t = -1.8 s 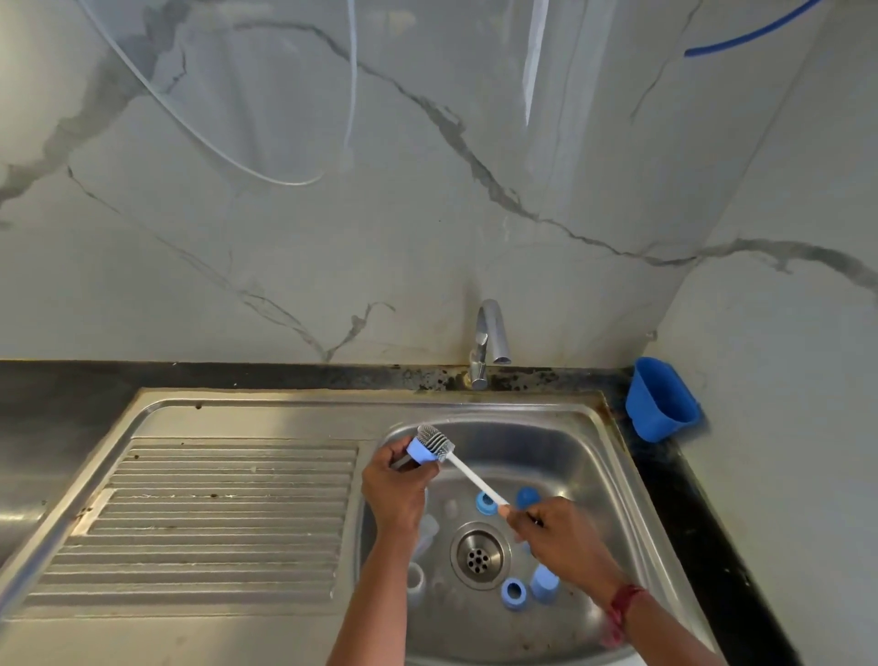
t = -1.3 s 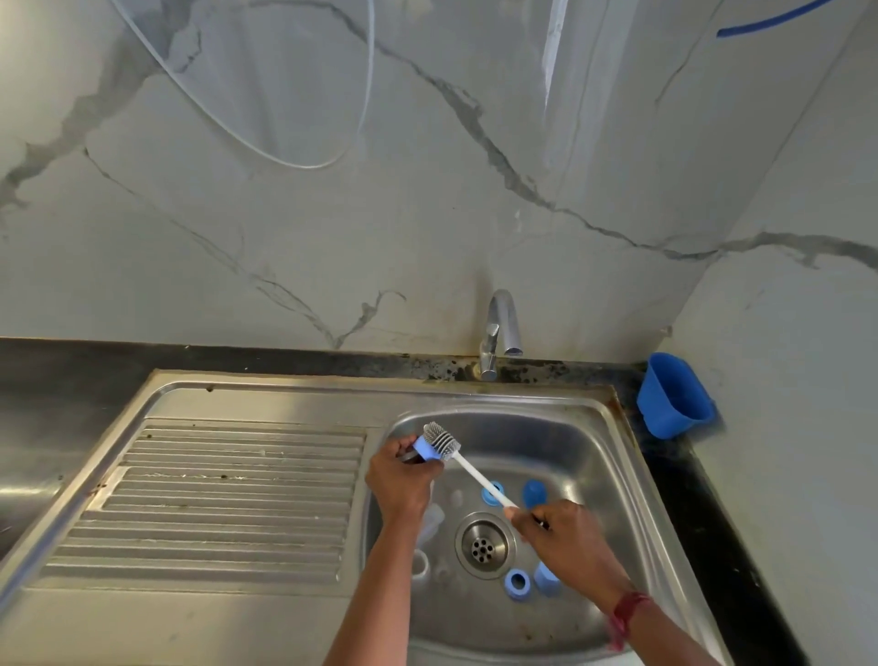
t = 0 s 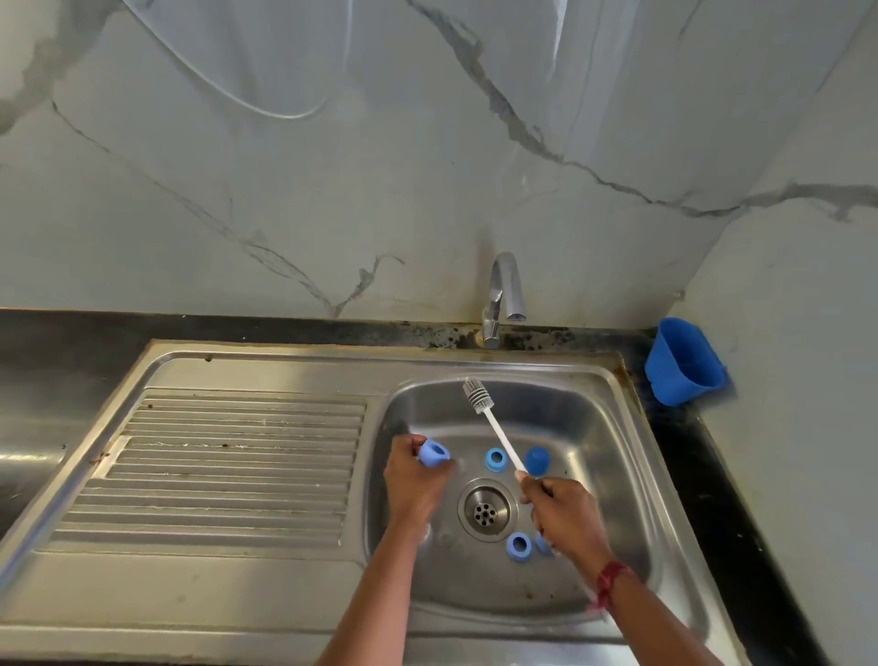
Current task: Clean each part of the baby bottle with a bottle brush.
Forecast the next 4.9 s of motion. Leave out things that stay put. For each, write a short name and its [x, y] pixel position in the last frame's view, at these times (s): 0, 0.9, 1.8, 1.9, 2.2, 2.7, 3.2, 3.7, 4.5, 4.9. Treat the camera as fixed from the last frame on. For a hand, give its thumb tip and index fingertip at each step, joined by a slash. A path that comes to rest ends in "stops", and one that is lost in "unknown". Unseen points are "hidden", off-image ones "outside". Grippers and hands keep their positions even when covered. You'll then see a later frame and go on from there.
white bottle brush: [508, 448] [529, 450] [543, 443] [545, 443] [549, 442] [526, 454] [459, 454] [455, 432] [452, 415] [447, 444]
light blue bottle collar ring: [434, 453] [505, 501] [485, 514] stops
light blue bottle cap: hidden [526, 473] [539, 466] [543, 468] [539, 465] [470, 418] [384, 405] [381, 399] [363, 372] [366, 386]
left hand: [453, 465]/[436, 449] [504, 500]/[508, 500] [549, 486]/[539, 477] [550, 487]/[542, 477] [551, 485]/[540, 471] [467, 431]/[450, 429] [372, 393]/[367, 401] [371, 379]/[373, 396] [351, 367]/[351, 359] [361, 367]/[359, 362]
right hand: [518, 469]/[525, 511] [531, 464]/[529, 490] [541, 453]/[542, 478] [544, 456]/[545, 480] [548, 453]/[548, 479] [537, 467]/[536, 495] [482, 465]/[505, 496] [474, 441]/[493, 465] [466, 425]/[497, 457] [457, 451]/[496, 479]

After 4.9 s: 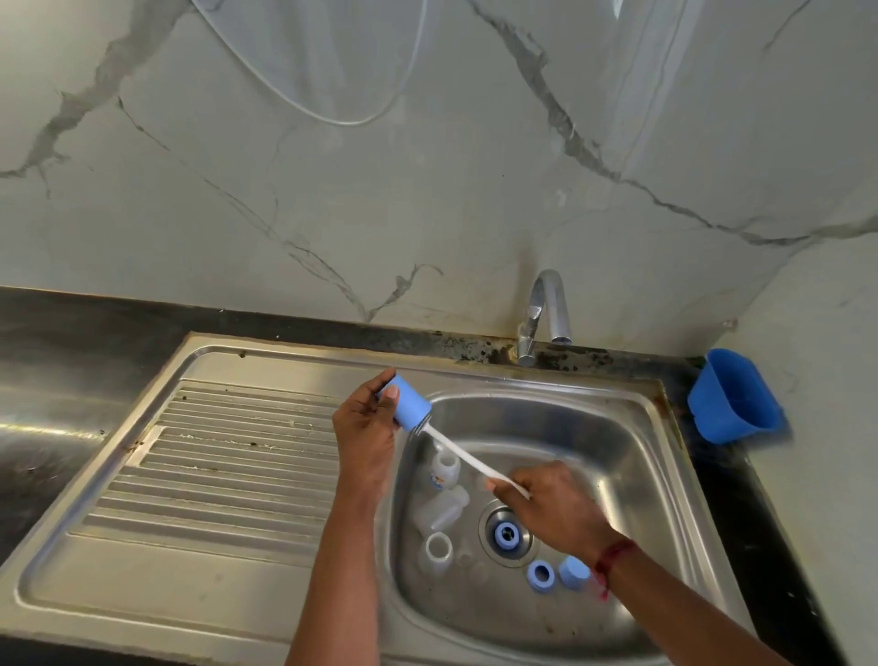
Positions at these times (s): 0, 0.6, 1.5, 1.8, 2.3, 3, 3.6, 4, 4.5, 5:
white bottle brush: [479, 466] [481, 457] [475, 481] [493, 473] [500, 463] [503, 470] [503, 476] [499, 474] [498, 478] [488, 477]
light blue bottle cap: [405, 402] [395, 400] [388, 403] [394, 414] [422, 424] [422, 423] [425, 414] [423, 413] [429, 409] [421, 404]
left hand: [397, 380]/[395, 374] [382, 395]/[382, 382] [376, 391]/[372, 386] [382, 401]/[378, 397] [435, 434]/[414, 410] [437, 441]/[409, 406] [434, 425]/[415, 402] [430, 422]/[409, 397] [436, 415]/[416, 396] [422, 410]/[410, 399]
right hand: [489, 475]/[528, 508] [495, 472]/[533, 506] [491, 498]/[533, 530] [509, 492]/[555, 528] [518, 487]/[565, 522] [521, 492]/[565, 525] [519, 497]/[563, 530] [514, 490]/[557, 524] [517, 493]/[566, 524] [510, 495]/[551, 528]

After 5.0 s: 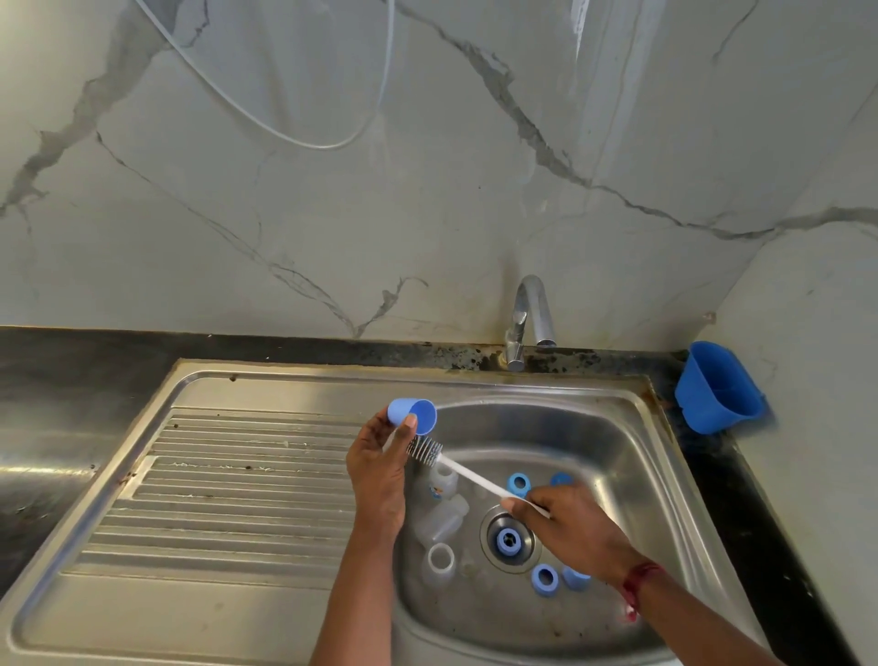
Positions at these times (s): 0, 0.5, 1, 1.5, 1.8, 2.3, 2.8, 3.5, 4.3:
white bottle brush: [484, 483] [472, 482] [467, 485] [497, 465] [498, 474] [501, 462] [506, 488] [509, 492] [555, 432]
light blue bottle cap: [413, 415] [424, 413] [413, 407] [419, 439] [420, 451] [421, 445] [422, 466] [484, 479] [557, 499]
left hand: [415, 421]/[403, 411] [422, 416]/[417, 420] [415, 411]/[404, 415] [444, 461]/[416, 428] [444, 472]/[415, 443] [445, 454]/[386, 411] [443, 466]/[380, 427] [477, 474]/[447, 456] [573, 516]/[537, 501]
right hand: [507, 499]/[550, 529] [491, 496]/[535, 529] [489, 499]/[531, 528] [514, 467]/[556, 496] [520, 482]/[555, 507] [522, 472]/[557, 504] [532, 509]/[582, 542] [517, 501]/[557, 537] [568, 447]/[591, 480]

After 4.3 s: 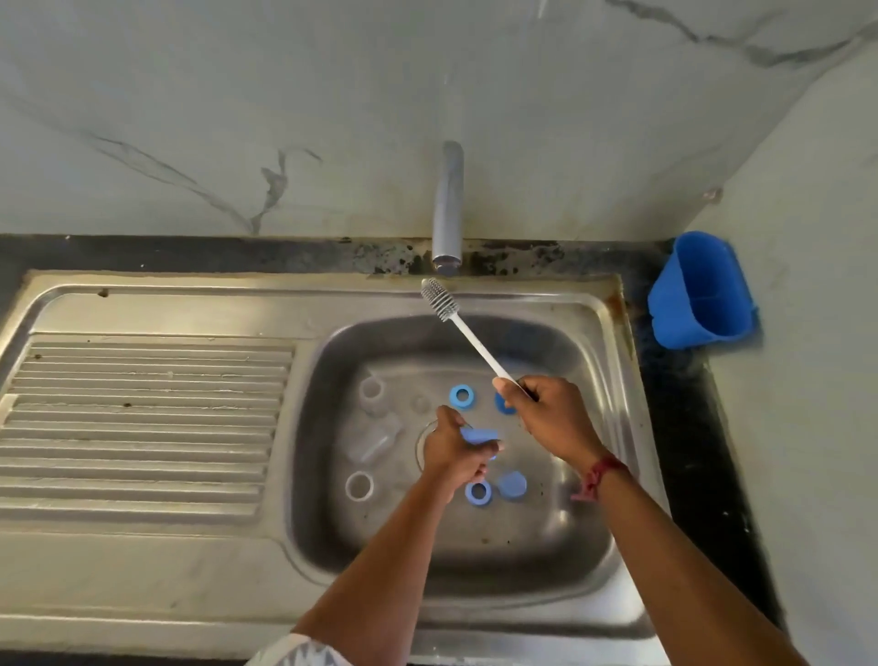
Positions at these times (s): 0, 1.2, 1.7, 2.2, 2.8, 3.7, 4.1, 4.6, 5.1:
white bottle brush: [487, 357] [433, 416] [445, 426] [444, 440] [455, 440] [427, 435] [428, 432] [423, 412] [422, 444]
light blue bottle cap: [479, 438] hidden hidden [505, 448] hidden hidden hidden hidden hidden
clear baby bottle: [359, 486] [359, 486] hidden hidden [353, 468] [308, 402] [332, 404] [333, 384] [334, 409]
left hand: [504, 446]/[467, 428] [342, 469]/[344, 461] [391, 495]/[360, 460] [376, 484]/[337, 471] [358, 470]/[362, 463] [308, 395]/[283, 391] [343, 403]/[312, 385] [352, 382]/[304, 367] [347, 418]/[316, 389]
right hand: [499, 377]/[525, 411] [450, 436]/[481, 466] [464, 451]/[496, 480] [460, 464]/[487, 491] [478, 470]/[515, 497] [463, 450]/[489, 467] [452, 444]/[475, 448] [440, 429]/[466, 447] [438, 467]/[481, 476]

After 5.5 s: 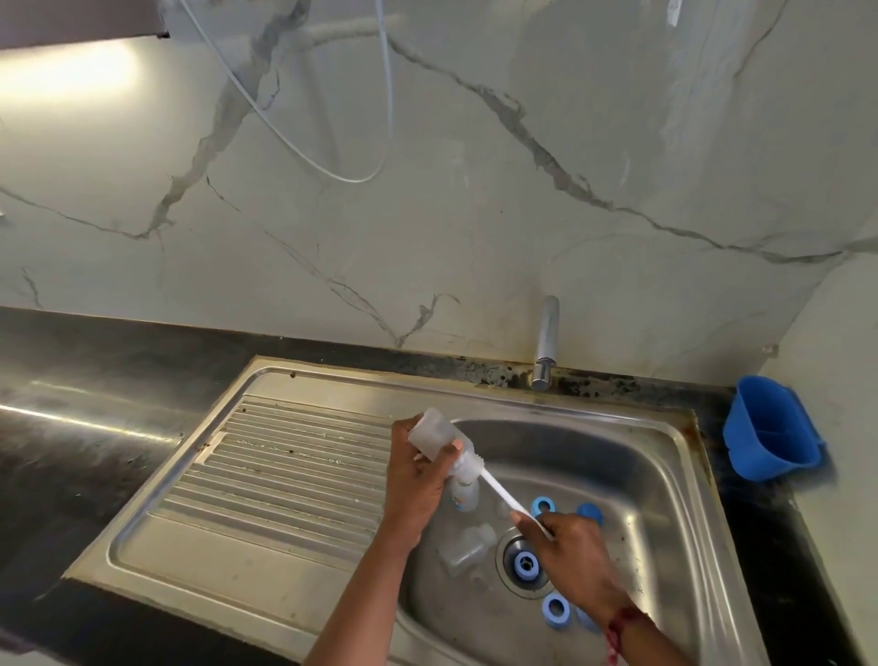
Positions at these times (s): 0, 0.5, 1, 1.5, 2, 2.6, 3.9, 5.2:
clear baby bottle: [444, 445] [442, 436] [445, 439] [421, 441] [405, 439] [407, 439] [421, 451] [434, 442]
left hand: [463, 447]/[435, 423] [453, 433]/[432, 418] [459, 439]/[434, 408] [434, 432]/[405, 421] [409, 430]/[382, 422] [412, 431]/[384, 421] [441, 451]/[414, 444] [444, 452]/[424, 432]
right hand: [517, 514]/[555, 558] [534, 517]/[565, 557] [520, 527]/[557, 568] [528, 534]/[562, 574] [531, 524]/[564, 565] [530, 525]/[570, 567] [528, 521]/[561, 570] [516, 506]/[555, 551]

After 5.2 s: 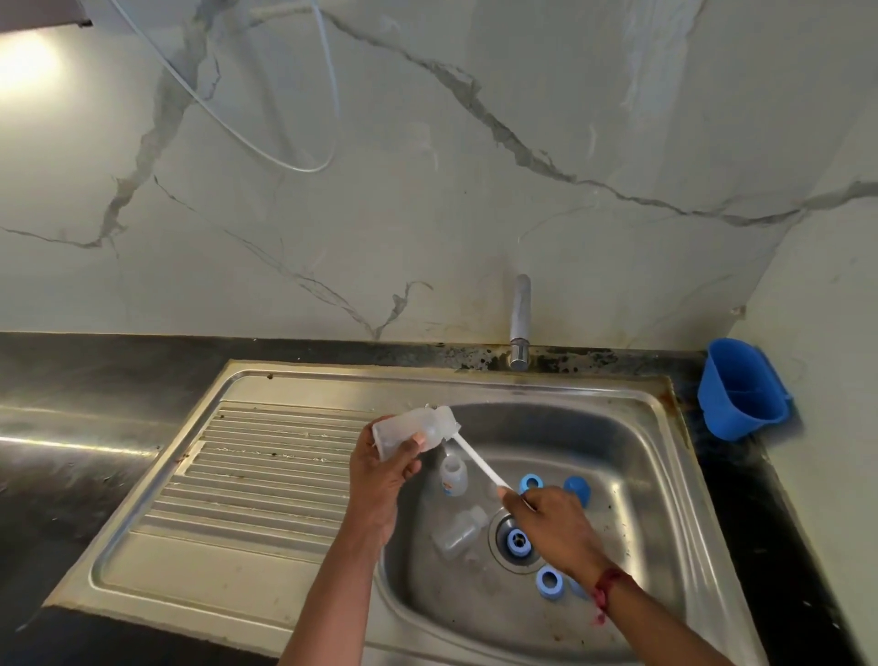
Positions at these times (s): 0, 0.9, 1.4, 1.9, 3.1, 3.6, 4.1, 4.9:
white bottle brush: [486, 470] [486, 475] [480, 450] [490, 450] [482, 467] [482, 471] [476, 465] [470, 469]
clear baby bottle: [414, 431] [383, 418] [416, 440] [444, 444] [410, 444] [399, 428] [402, 427] [393, 420]
left hand: [424, 440]/[403, 423] [401, 418]/[368, 413] [419, 425]/[417, 434] [452, 440]/[442, 439] [420, 469]/[396, 411] [410, 449]/[386, 407] [406, 442]/[392, 407] [393, 429]/[383, 413]
right hand: [501, 486]/[540, 527] [500, 489]/[543, 529] [496, 469]/[530, 510] [503, 470]/[541, 509] [503, 488]/[542, 522] [501, 496]/[539, 534] [492, 490]/[531, 528] [485, 489]/[525, 522]

